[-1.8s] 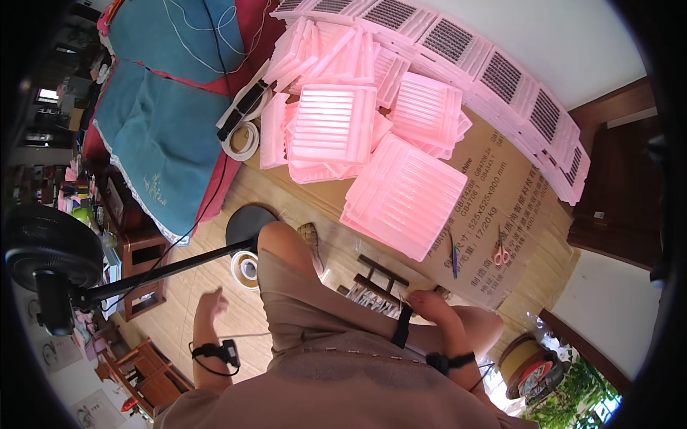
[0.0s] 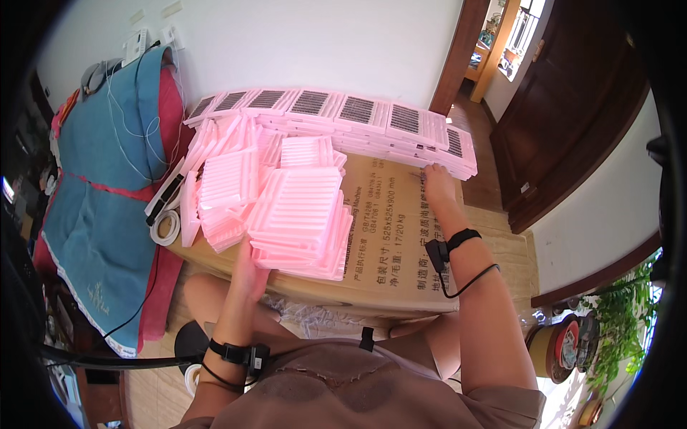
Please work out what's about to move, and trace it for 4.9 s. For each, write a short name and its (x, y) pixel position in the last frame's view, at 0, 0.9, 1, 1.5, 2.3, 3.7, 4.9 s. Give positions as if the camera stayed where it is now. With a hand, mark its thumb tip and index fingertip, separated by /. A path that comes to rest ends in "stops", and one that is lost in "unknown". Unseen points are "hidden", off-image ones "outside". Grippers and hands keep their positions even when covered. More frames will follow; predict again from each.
stack of pink ribbed trays: (298, 220) (430, 191) (428, 191) (428, 181) stops
pink ribbed tray: hidden hidden hidden hidden (355, 263) (333, 250) (336, 251)
thin white tape roll: (165, 226) (165, 226) (165, 226) (165, 226) (165, 226) (167, 225) (329, 191)
left hand: (247, 231)/(265, 221) (396, 197)/(407, 201) (391, 197)/(404, 203) (384, 198)/(384, 194) (262, 218)/(274, 222) (179, 234)/(176, 230) (304, 202)/(308, 193)
right hand: (427, 178)/(426, 176) (478, 174)/(465, 179) (481, 168)/(468, 174) (461, 168)/(467, 161) (348, 232)/(337, 231) (337, 226)/(334, 217) (342, 211)/(342, 218)

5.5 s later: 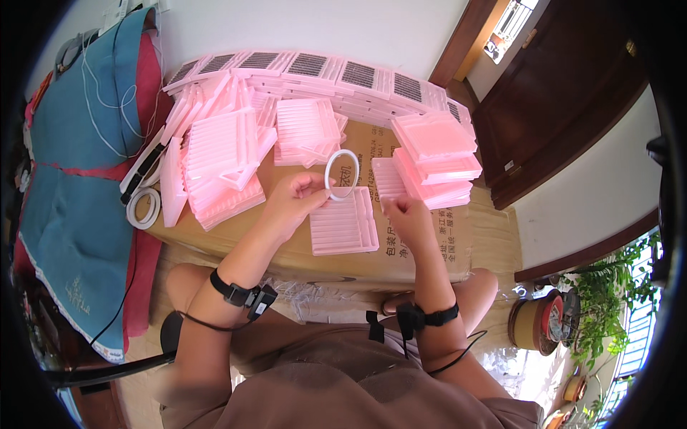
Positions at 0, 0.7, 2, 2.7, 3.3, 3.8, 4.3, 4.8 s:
left hand: (327, 191)/(331, 182) (334, 196)/(338, 187) (330, 181)/(331, 175) (323, 177)/(323, 170) (327, 179)/(327, 175) (325, 177)/(332, 174) (319, 178)/(331, 177) (332, 185)/(342, 179)
right hand: (386, 200)/(389, 212) (372, 189)/(368, 198) (336, 176)/(324, 158) (360, 160)/(346, 157) (356, 166)/(347, 167) (323, 201)/(318, 180) (315, 197)/(307, 174) (352, 167)/(326, 157)

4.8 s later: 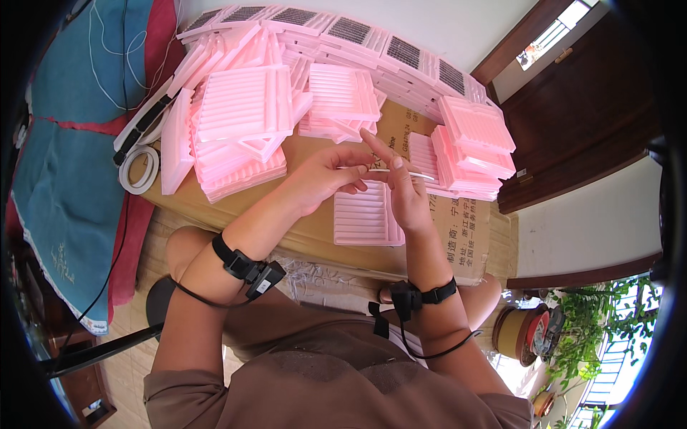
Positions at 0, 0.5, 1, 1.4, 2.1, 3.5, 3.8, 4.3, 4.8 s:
thin white tape roll: (399, 173) (402, 177) (409, 184) (414, 190) (388, 195) (388, 197) (388, 197) (418, 201) (415, 201)
left hand: (366, 168)/(375, 162) (366, 180)/(364, 177) (359, 181)/(355, 175) (336, 174)/(335, 165) (334, 182)/(334, 178) (333, 186)/(334, 179) (338, 186)/(333, 181) stops
right hand: (397, 154)/(366, 136) (384, 164)/(369, 147) (375, 185)/(377, 182) (380, 184)/(385, 181) (353, 189)/(355, 189) (353, 189)/(354, 190) (353, 190)/(355, 190) (383, 192)/(387, 186) (385, 187)/(396, 189)

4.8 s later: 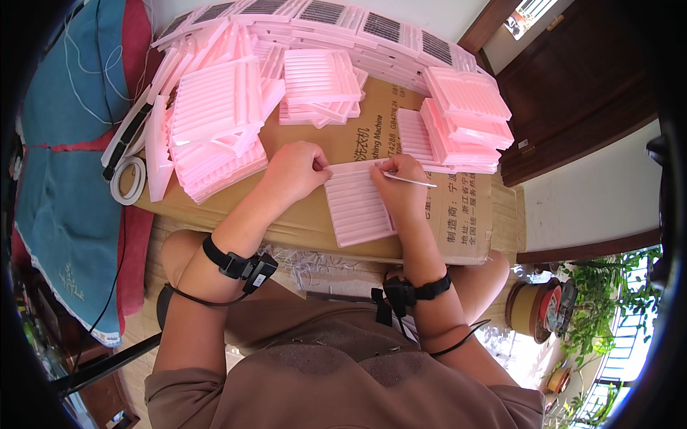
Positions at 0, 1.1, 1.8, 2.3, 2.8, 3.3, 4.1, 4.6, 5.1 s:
thin white tape roll: (409, 180) (403, 172) (403, 189) (393, 181) (369, 183) (368, 183) (397, 174) stops
left hand: (328, 173)/(321, 169) (363, 170)/(358, 159) (358, 166)/(351, 160) (315, 171)/(318, 165) (309, 185)/(316, 179) (318, 185)/(316, 180) (320, 183)/(315, 179) (319, 183)/(316, 178) (354, 171)/(347, 167)
right hand: (376, 168)/(388, 169) (373, 166)/(379, 166) (374, 178)/(379, 180) (352, 176)/(355, 173) (337, 180)/(338, 180) (335, 180)/(337, 179) (366, 168)/(374, 167) stops

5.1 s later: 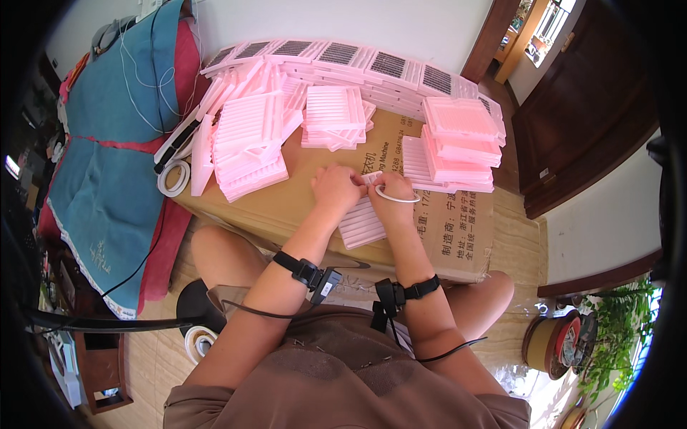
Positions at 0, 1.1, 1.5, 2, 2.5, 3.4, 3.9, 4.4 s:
thin white tape roll: (397, 193) (379, 200) (372, 200) (372, 202) (402, 194) (395, 190) (403, 194) (405, 199)
left hand: (364, 190)/(358, 186) (328, 192)/(330, 190) (324, 197)/(329, 194) (333, 199)/(329, 195) (334, 199)/(331, 194) (338, 197)/(336, 192) (362, 192)/(356, 189) (369, 190)/(357, 189)
right hand: (371, 185)/(377, 184) (355, 195)/(353, 195) (348, 197)/(346, 197) (345, 197)/(347, 195) (371, 193)/(375, 189) (371, 187)/(375, 188) (377, 188)/(379, 183) (379, 190)/(383, 190)

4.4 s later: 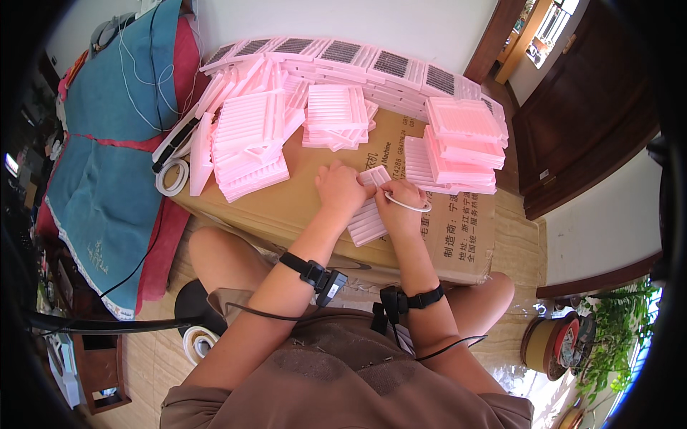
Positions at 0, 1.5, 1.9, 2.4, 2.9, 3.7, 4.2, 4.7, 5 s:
thin white tape roll: (407, 201) (381, 204) (410, 200) (407, 193) (404, 192) (405, 205) (417, 206) (382, 203) (381, 201)
left hand: (370, 191)/(358, 190) (341, 201)/(336, 197) (343, 200)/(339, 197) (341, 200)/(337, 198) (349, 196)/(346, 192) (373, 189)/(368, 190) (361, 177)/(362, 175) (332, 197)/(337, 194) (329, 195)/(333, 191)
right hand: (381, 191)/(385, 191) (352, 201)/(353, 199) (378, 196)/(380, 192) (378, 189)/(386, 190) (377, 188)/(384, 189) (386, 195)/(387, 195) (382, 196)/(387, 194) (355, 199)/(355, 198) (353, 196)/(353, 196)

